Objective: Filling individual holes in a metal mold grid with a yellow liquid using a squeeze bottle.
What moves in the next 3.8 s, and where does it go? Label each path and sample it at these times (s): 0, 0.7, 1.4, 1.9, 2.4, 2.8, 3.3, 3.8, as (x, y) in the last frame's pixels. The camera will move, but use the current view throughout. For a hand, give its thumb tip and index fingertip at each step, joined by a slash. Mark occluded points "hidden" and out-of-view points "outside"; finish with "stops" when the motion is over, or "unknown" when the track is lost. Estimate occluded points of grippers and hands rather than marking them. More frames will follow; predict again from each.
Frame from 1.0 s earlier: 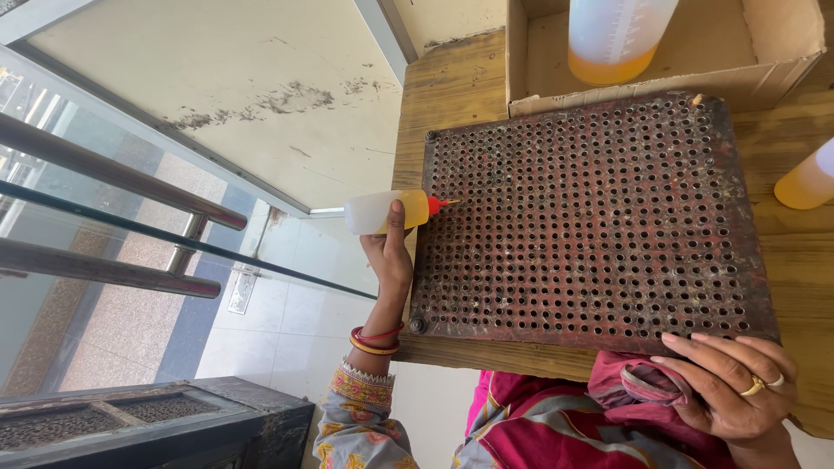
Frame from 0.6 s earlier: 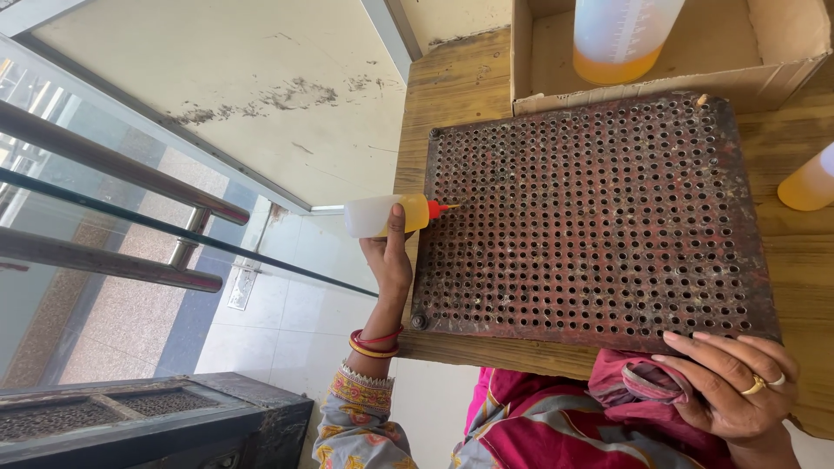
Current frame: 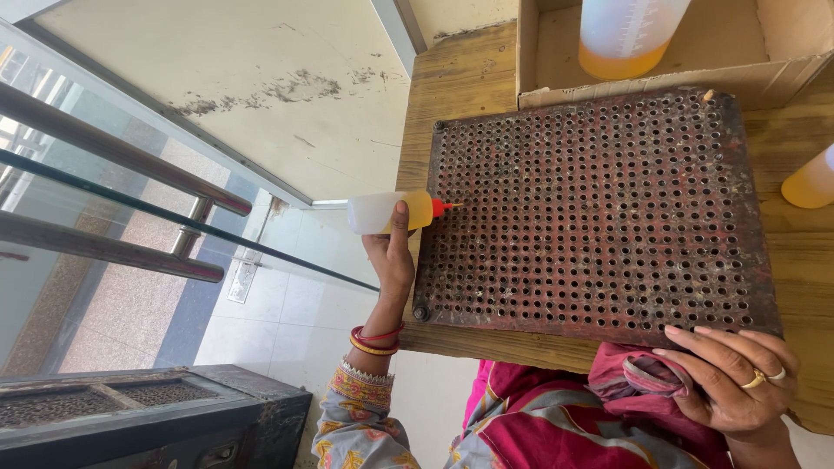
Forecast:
small squeeze bottle with red nozzle: (396, 212) (395, 221) (394, 226) (389, 236) (386, 246) (387, 247) (386, 257) (386, 259)
left hand: (399, 205)/(405, 201) (399, 215)/(404, 210) (397, 221)/(404, 216) (390, 229)/(399, 224) (388, 240)/(395, 231) (389, 241)/(398, 233) (387, 252)/(394, 243) (391, 255)/(397, 247)

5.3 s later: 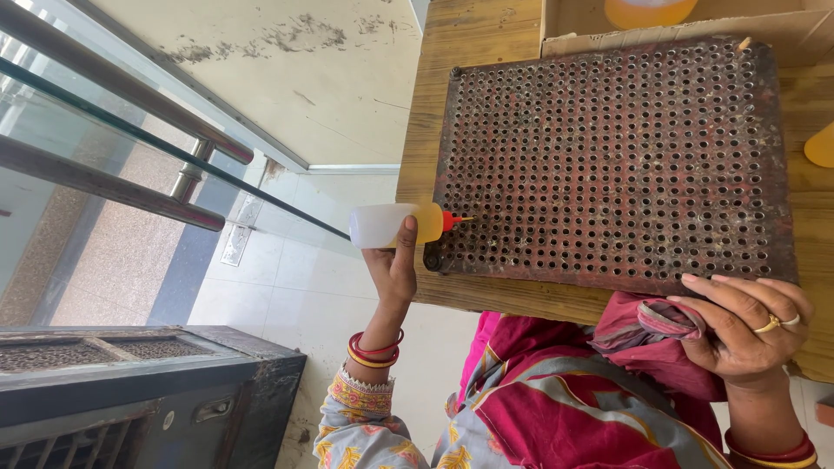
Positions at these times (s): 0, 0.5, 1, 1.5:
small squeeze bottle with red nozzle: (401, 224) (398, 232) (396, 239) (398, 241)
left hand: (407, 221)/(410, 215) (401, 227)/(408, 219) (400, 234)/(404, 229) (403, 237)/(407, 232)

